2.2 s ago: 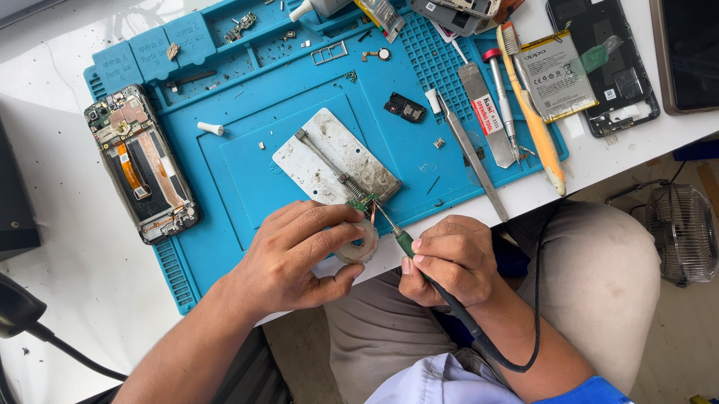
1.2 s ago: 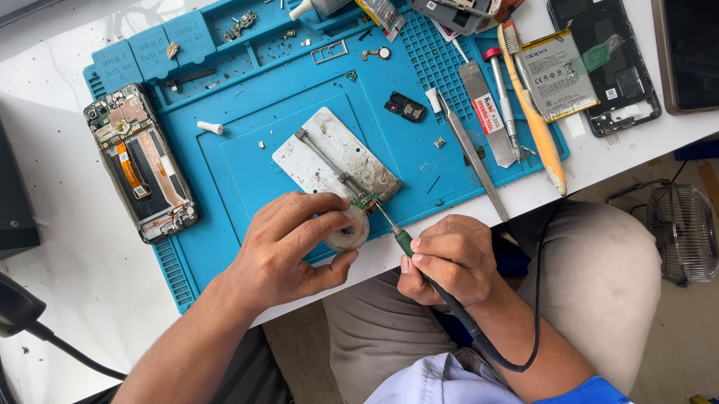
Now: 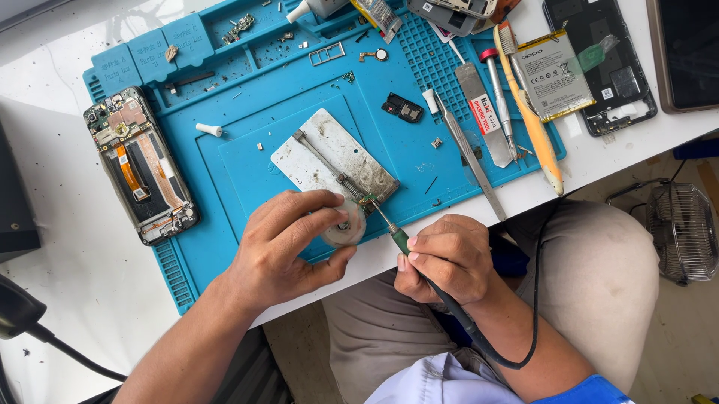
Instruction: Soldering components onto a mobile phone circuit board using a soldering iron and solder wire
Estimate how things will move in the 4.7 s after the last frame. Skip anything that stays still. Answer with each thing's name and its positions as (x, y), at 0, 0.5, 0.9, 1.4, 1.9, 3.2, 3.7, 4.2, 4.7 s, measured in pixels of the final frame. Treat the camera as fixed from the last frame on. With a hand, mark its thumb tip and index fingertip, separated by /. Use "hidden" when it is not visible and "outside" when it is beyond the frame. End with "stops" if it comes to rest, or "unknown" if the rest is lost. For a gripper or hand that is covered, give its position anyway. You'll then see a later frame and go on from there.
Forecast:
round translucent spool of solder wick: (343, 223) (352, 239) (353, 239) (345, 233) (340, 220) (349, 237) (352, 239) (351, 239) (342, 224)
left hand: (355, 241)/(349, 217) (362, 259)/(360, 233) (361, 259)/(358, 234) (357, 252)/(354, 228) (351, 239)/(345, 214) (359, 255)/(357, 234) (360, 258)/(360, 239) (360, 258)/(360, 238) (354, 242)/(349, 220)

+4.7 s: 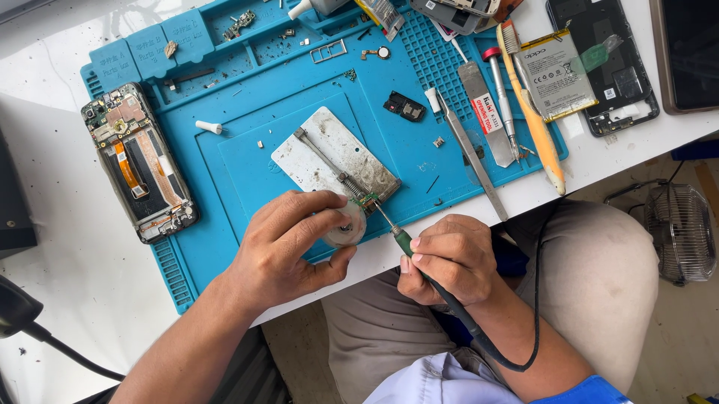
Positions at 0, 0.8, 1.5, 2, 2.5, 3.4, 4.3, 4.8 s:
green-handled soldering iron: (431, 278) (428, 279) (428, 280) (436, 281) (451, 269) (455, 258) (451, 263) (450, 268)
round translucent spool of solder wick: (344, 223) (341, 223) (344, 232) (340, 234) (330, 215) (290, 206) (343, 220) (342, 227)
left hand: (355, 241)/(350, 219) (354, 241)/(348, 219) (356, 253)/(352, 228) (350, 256)/(346, 229) (317, 239)/(335, 187) (289, 219)/(311, 186) (346, 240)/(350, 203) (354, 246)/(347, 210)
right hand: (409, 257)/(414, 262) (406, 255)/(409, 260) (406, 257)/(412, 263) (415, 265)/(422, 269) (431, 251)/(441, 249) (436, 244)/(449, 241) (433, 254)/(447, 250) (422, 251)/(445, 252)

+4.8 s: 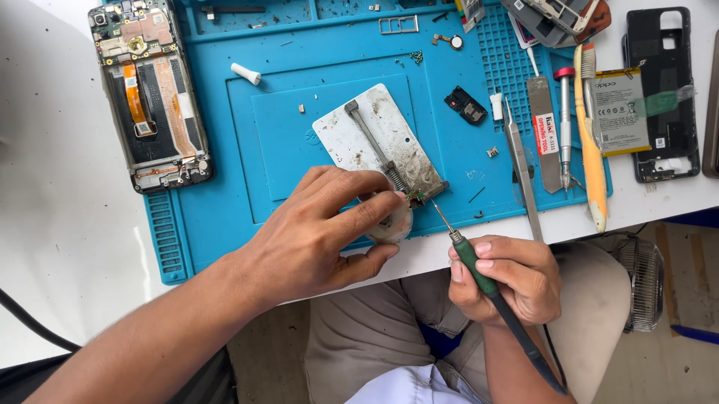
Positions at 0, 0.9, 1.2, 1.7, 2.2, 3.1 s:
green-handled soldering iron: (488, 286) (468, 286) stops
right hand: (458, 262)/(486, 268) (442, 263)/(461, 263) stops

